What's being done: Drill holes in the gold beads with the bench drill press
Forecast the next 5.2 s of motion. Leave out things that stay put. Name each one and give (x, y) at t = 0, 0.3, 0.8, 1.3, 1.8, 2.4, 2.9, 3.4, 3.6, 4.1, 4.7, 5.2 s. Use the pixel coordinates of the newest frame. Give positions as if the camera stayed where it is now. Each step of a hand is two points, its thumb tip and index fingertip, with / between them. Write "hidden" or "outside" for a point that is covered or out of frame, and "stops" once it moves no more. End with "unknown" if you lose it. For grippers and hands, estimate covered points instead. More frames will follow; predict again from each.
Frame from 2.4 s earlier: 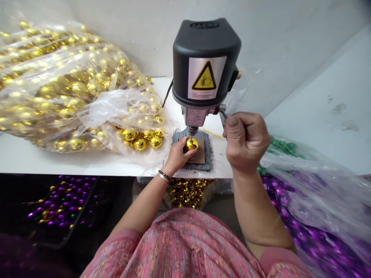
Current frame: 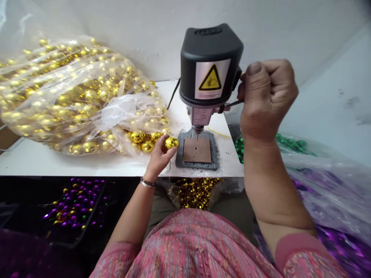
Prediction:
drill press feed lever: (239, 102) (238, 88) (234, 93) (238, 91) (232, 116) (231, 120) (232, 115) (233, 108) (233, 108) (233, 109) (237, 108) (241, 102)
gold bead: (171, 144) (186, 144) (194, 143) (198, 143) (199, 144) (198, 144) (198, 145) (196, 167) (196, 191) hidden hidden hidden
gold bead: (147, 146) (147, 146) (147, 146) (147, 146) (147, 146) (147, 146) (147, 146) (147, 146) (147, 146) (148, 143) (181, 142) (193, 142)
left hand: (175, 147)/(172, 137) (189, 145)/(188, 140) (198, 148)/(194, 139) (200, 150)/(199, 141) (201, 151)/(199, 141) (201, 151)/(197, 139) (201, 152)/(198, 139) (197, 178)/(197, 157) (188, 168)/(187, 154) (163, 141)/(161, 140) (184, 142)/(183, 139) (196, 146)/(192, 138)
right hand: (255, 61)/(245, 80) (242, 30)/(249, 51) (244, 26)/(250, 51) (251, 29)/(248, 56) (237, 119)/(231, 115) (242, 124)/(235, 125) (258, 105)/(243, 112) (260, 75)/(247, 89) (259, 76)/(244, 91) (260, 81)/(245, 96) (258, 83)/(241, 97) (264, 68)/(238, 87)

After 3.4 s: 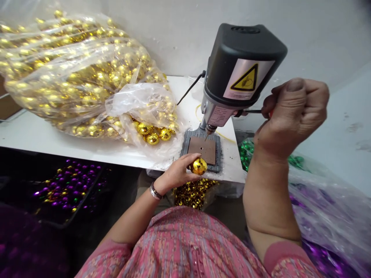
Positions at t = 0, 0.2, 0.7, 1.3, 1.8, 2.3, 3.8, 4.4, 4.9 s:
drill press feed lever: (258, 112) (258, 112) (259, 113) (263, 112) (270, 107) (264, 112) (260, 110) (260, 112) (259, 113)
gold bead: (199, 166) (197, 190) hidden hidden hidden hidden hidden hidden hidden
gold bead: (152, 138) (152, 138) (153, 136) (188, 139) (199, 141) (203, 144) (203, 170) hidden hidden
gold bead: hidden hidden hidden (158, 137) (158, 137) (158, 137) (158, 137) (157, 135) (176, 138)
left hand: (199, 178)/(203, 156) (191, 166)/(192, 152) (169, 136)/(166, 134) (192, 140)/(190, 137) (202, 146)/(198, 137) (205, 152)/(202, 136) (202, 174)/(203, 153) (161, 135)/(157, 140) unknown
right hand: (301, 81)/(276, 95) (299, 82)/(272, 96) (299, 87)/(274, 102) (297, 89)/(267, 102) (311, 74)/(266, 91) (287, 99)/(261, 102) (297, 78)/(271, 91) (296, 85)/(270, 101) (290, 92)/(267, 101)

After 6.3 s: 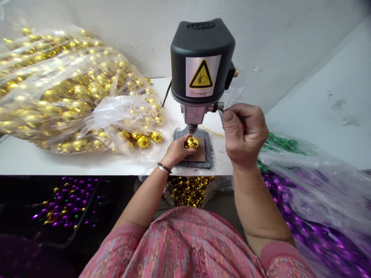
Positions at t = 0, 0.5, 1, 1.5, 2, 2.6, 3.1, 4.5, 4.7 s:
drill press feed lever: (224, 113) (223, 117) (225, 116) (226, 106) (225, 106) (228, 102) (228, 92) (223, 118) (221, 121)
gold bead: (192, 143) (193, 143) (193, 143) (190, 184) hidden hidden hidden hidden hidden
gold bead: (157, 137) (157, 137) (157, 137) (157, 137) (161, 137) (180, 139) (188, 141) (193, 143) (193, 144)
left hand: (195, 151)/(192, 135) (194, 151)/(192, 135) (195, 152)/(192, 135) (176, 154)/(177, 146) (165, 138)/(160, 134) (183, 140)/(180, 138) (190, 147)/(185, 136) (194, 151)/(189, 139) (195, 152)/(189, 139)
right hand: (226, 115)/(222, 113) (225, 123)/(222, 126) (242, 108)/(231, 115) (253, 71)/(237, 88) (251, 77)/(236, 95) (252, 65)/(235, 85) (241, 21)/(243, 51) (227, 126)/(225, 118) (227, 127)/(224, 122)

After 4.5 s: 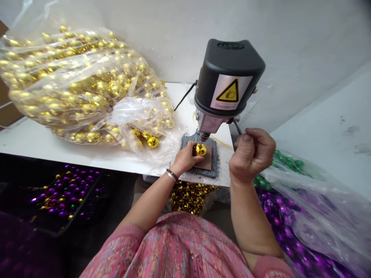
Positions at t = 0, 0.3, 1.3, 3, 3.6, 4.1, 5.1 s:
drill press feed lever: (239, 130) (236, 133) (244, 123) (248, 119) (238, 129) (236, 133) (244, 124)
gold bead: hidden hidden (147, 138) (199, 149) (200, 149) (200, 150) hidden
left hand: (201, 158)/(197, 145) (201, 158)/(197, 145) (156, 139)/(154, 138) (201, 157)/(199, 142) (201, 157)/(199, 141) (202, 158)/(199, 142) (151, 139)/(152, 138)
right hand: (241, 139)/(241, 130) (243, 139)/(239, 134) (271, 104)/(253, 110) (268, 93)/(255, 84) (241, 136)/(238, 129) (243, 139)/(237, 136) (270, 104)/(252, 114)

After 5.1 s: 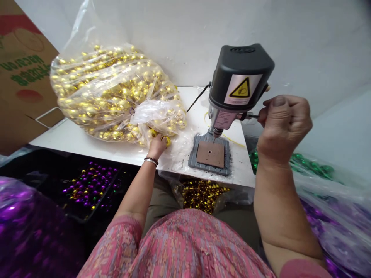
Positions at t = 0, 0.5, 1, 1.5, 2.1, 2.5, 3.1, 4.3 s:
drill press feed lever: (256, 117) (257, 118) (258, 113) (252, 103) (262, 102) (258, 115) (253, 124) (256, 111)
gold bead: (165, 141) (184, 159) (209, 151) (213, 149) (216, 147) (214, 146) (213, 145) hidden
left hand: (165, 138)/(166, 136) (180, 153)/(182, 146) (208, 150)/(202, 141) unknown
right hand: (281, 96)/(264, 108) (274, 99)/(255, 108) (271, 93)/(254, 104) (265, 48)/(269, 73) (274, 52)/(268, 83) (267, 100)/(252, 122) (254, 129)/(244, 134) (292, 85)/(266, 103)

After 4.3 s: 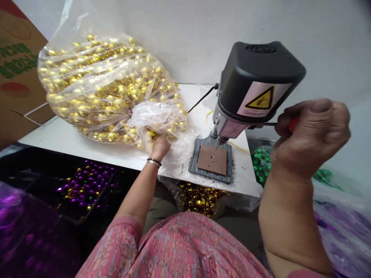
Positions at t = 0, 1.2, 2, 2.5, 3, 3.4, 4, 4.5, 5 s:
drill press feed lever: (274, 124) (279, 109) (276, 117) (275, 117) (275, 117) (274, 117) (274, 116) (276, 109) (277, 109)
gold bead: hidden hidden hidden (154, 132) (169, 133) (180, 139) (189, 156) (212, 149) (219, 151)
right hand: (329, 99)/(285, 115) (304, 51)/(296, 78) (313, 50)/(291, 81) (316, 53)/(285, 80) (320, 55)/(296, 70) (331, 45)/(289, 80) (338, 38)/(301, 81) (310, 49)/(311, 80) (313, 49)/(308, 80)

